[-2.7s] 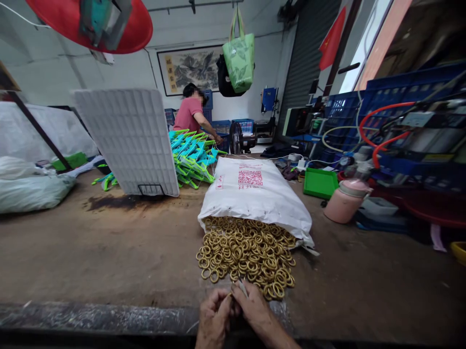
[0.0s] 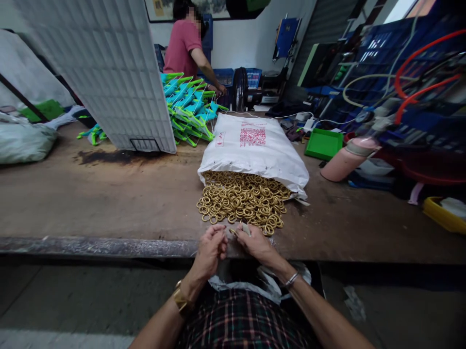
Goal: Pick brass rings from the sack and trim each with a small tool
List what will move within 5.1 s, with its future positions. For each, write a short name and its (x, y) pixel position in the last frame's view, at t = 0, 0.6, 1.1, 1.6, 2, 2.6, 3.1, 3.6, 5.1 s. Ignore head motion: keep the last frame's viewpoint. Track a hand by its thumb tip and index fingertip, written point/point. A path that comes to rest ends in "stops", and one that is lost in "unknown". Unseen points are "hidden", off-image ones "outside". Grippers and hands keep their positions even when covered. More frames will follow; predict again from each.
small trimming knife with white handle: (245, 229) (240, 229) (240, 226) (233, 238) (225, 227) (216, 221) (237, 221) (242, 227) (208, 222)
handful of brass rings: hidden hidden hidden hidden hidden (202, 249) hidden hidden (195, 257)
brass ring: (232, 232) (230, 234) (229, 233) (227, 236) (223, 238) hidden hidden hidden hidden
left hand: (225, 230)/(224, 229) (232, 233)/(231, 240) (229, 232)/(229, 241) (227, 233)/(226, 241) (218, 237)/(220, 246) (204, 232)/(206, 236) (223, 236)/(224, 229) (234, 234)/(233, 240) (198, 237)/(200, 244)
right hand: (237, 229)/(239, 238) (231, 229)/(235, 240) (233, 228)/(234, 239) (233, 241)/(228, 241) (230, 234)/(224, 229) (218, 224)/(218, 219) (228, 225)/(227, 224) (232, 227)/(235, 237) (210, 224)/(210, 219)

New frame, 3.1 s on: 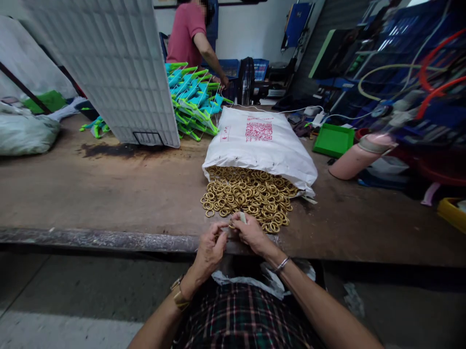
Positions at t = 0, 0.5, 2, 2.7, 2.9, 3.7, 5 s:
small trimming knife with white handle: (242, 218) (247, 224) (212, 218) (216, 224) (227, 220) (235, 230) (231, 239)
left hand: (229, 233)/(229, 226) (240, 231)/(239, 237) (204, 233)/(205, 240) (195, 231)/(195, 234) (201, 230)/(200, 232) (228, 238)/(228, 244) (227, 240)/(225, 250)
right hand: (233, 222)/(232, 221) (237, 224)/(240, 233) (214, 220)/(214, 215) (222, 227)/(219, 222) (224, 224)/(224, 227) (228, 231)/(232, 240) (238, 242)/(232, 239)

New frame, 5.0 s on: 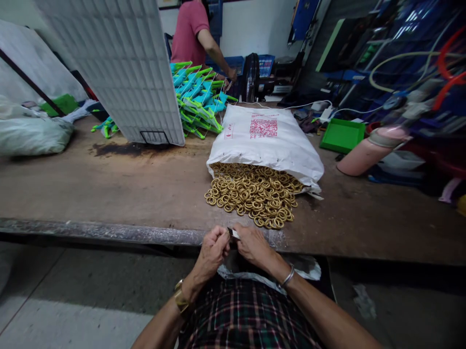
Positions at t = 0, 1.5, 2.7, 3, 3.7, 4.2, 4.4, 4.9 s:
small trimming knife with white handle: (234, 234) (238, 210) (263, 214) (263, 216) (248, 222) (224, 217) (223, 217) (246, 209)
handful of brass rings: hidden hidden hidden hidden hidden (209, 241) (203, 236) (215, 232)
left hand: (230, 233)/(228, 243) (228, 214)/(227, 213) (253, 218)/(252, 226) (252, 217)/(250, 224) (249, 224)/(247, 233) (213, 221)/(215, 224) (206, 221)/(210, 219) (222, 214)/(221, 215)
right hand: (242, 236)/(236, 234) (230, 209)/(233, 214) (252, 213)/(255, 222) (257, 216)/(254, 222) (255, 229)/(247, 227) (230, 221)/(226, 214) (230, 219)/(226, 217) (237, 211)/(239, 218)

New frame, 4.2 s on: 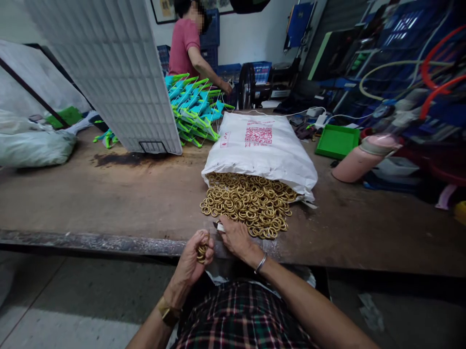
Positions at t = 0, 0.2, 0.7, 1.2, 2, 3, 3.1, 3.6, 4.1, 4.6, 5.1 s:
small trimming knife with white handle: (219, 227) (218, 227) (239, 220) (245, 225) (246, 225) (233, 228) (229, 225) (225, 220) (248, 219) (244, 223) (243, 224)
handful of brass rings: (202, 253) (196, 247) (208, 243) hidden hidden hidden (216, 254) (208, 245) hidden hidden hidden
brass ring: (225, 223) (226, 223) (229, 223) (231, 230) (234, 231) (232, 239) hidden hidden hidden hidden hidden
left hand: (205, 233)/(208, 236) (199, 232)/(204, 230) (215, 225)/(214, 226) (231, 228)/(230, 232) (234, 230)/(234, 236) (231, 237)/(230, 248) (223, 232)/(225, 242) (210, 229)/(214, 231) (224, 221)/(224, 220) (232, 227)/(232, 232) (232, 227)/(232, 234)
right hand: (224, 231)/(221, 224) (225, 228)/(221, 226) (230, 221)/(233, 229) (234, 226)/(239, 231) (238, 225)/(238, 234) (236, 234)/(234, 230) (232, 230)/(230, 224) (230, 224)/(227, 219) (237, 218)/(237, 225) (234, 221)/(239, 235) (235, 221)/(237, 233)

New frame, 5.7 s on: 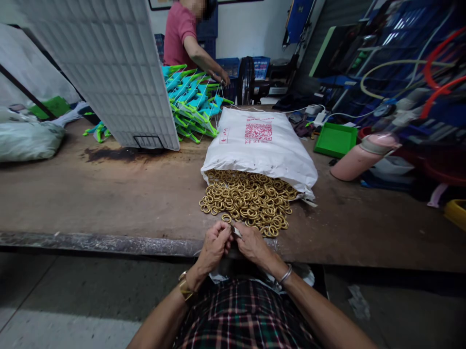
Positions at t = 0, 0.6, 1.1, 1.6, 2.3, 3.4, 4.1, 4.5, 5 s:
small trimming knife with white handle: (236, 232) (226, 221) (228, 221) (236, 224) (248, 226) (246, 226) (239, 232) (238, 232) (233, 233)
handful of brass rings: hidden (212, 248) (210, 247) (216, 239) (224, 229) hidden hidden hidden hidden
left hand: (231, 227)/(230, 233) (216, 226)/(217, 233) (216, 232)/(214, 231) (228, 221)/(228, 227) (235, 224)/(235, 226) (236, 230)/(235, 235) (234, 229)/(233, 235) (234, 229)/(232, 236) (228, 231)/(227, 238)
right hand: (239, 236)/(232, 235) (230, 224)/(228, 216) (231, 223)/(229, 217) (237, 227)/(232, 223) (240, 224)/(240, 224) (237, 224)/(240, 231) (243, 238)/(237, 237) (242, 239)/(235, 236) (238, 239)/(232, 235)

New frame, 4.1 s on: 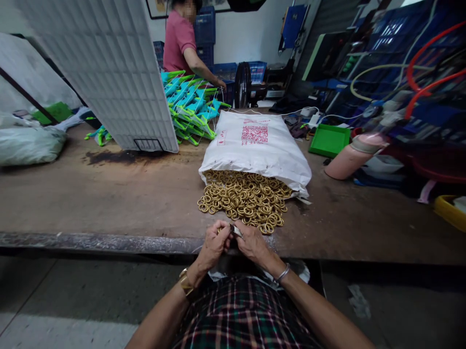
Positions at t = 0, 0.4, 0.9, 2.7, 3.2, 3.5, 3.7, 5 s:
right hand: (240, 235)/(234, 235) (239, 236)/(232, 233) (235, 236)/(229, 233) (227, 223)/(225, 223) (226, 224)/(226, 222) unknown

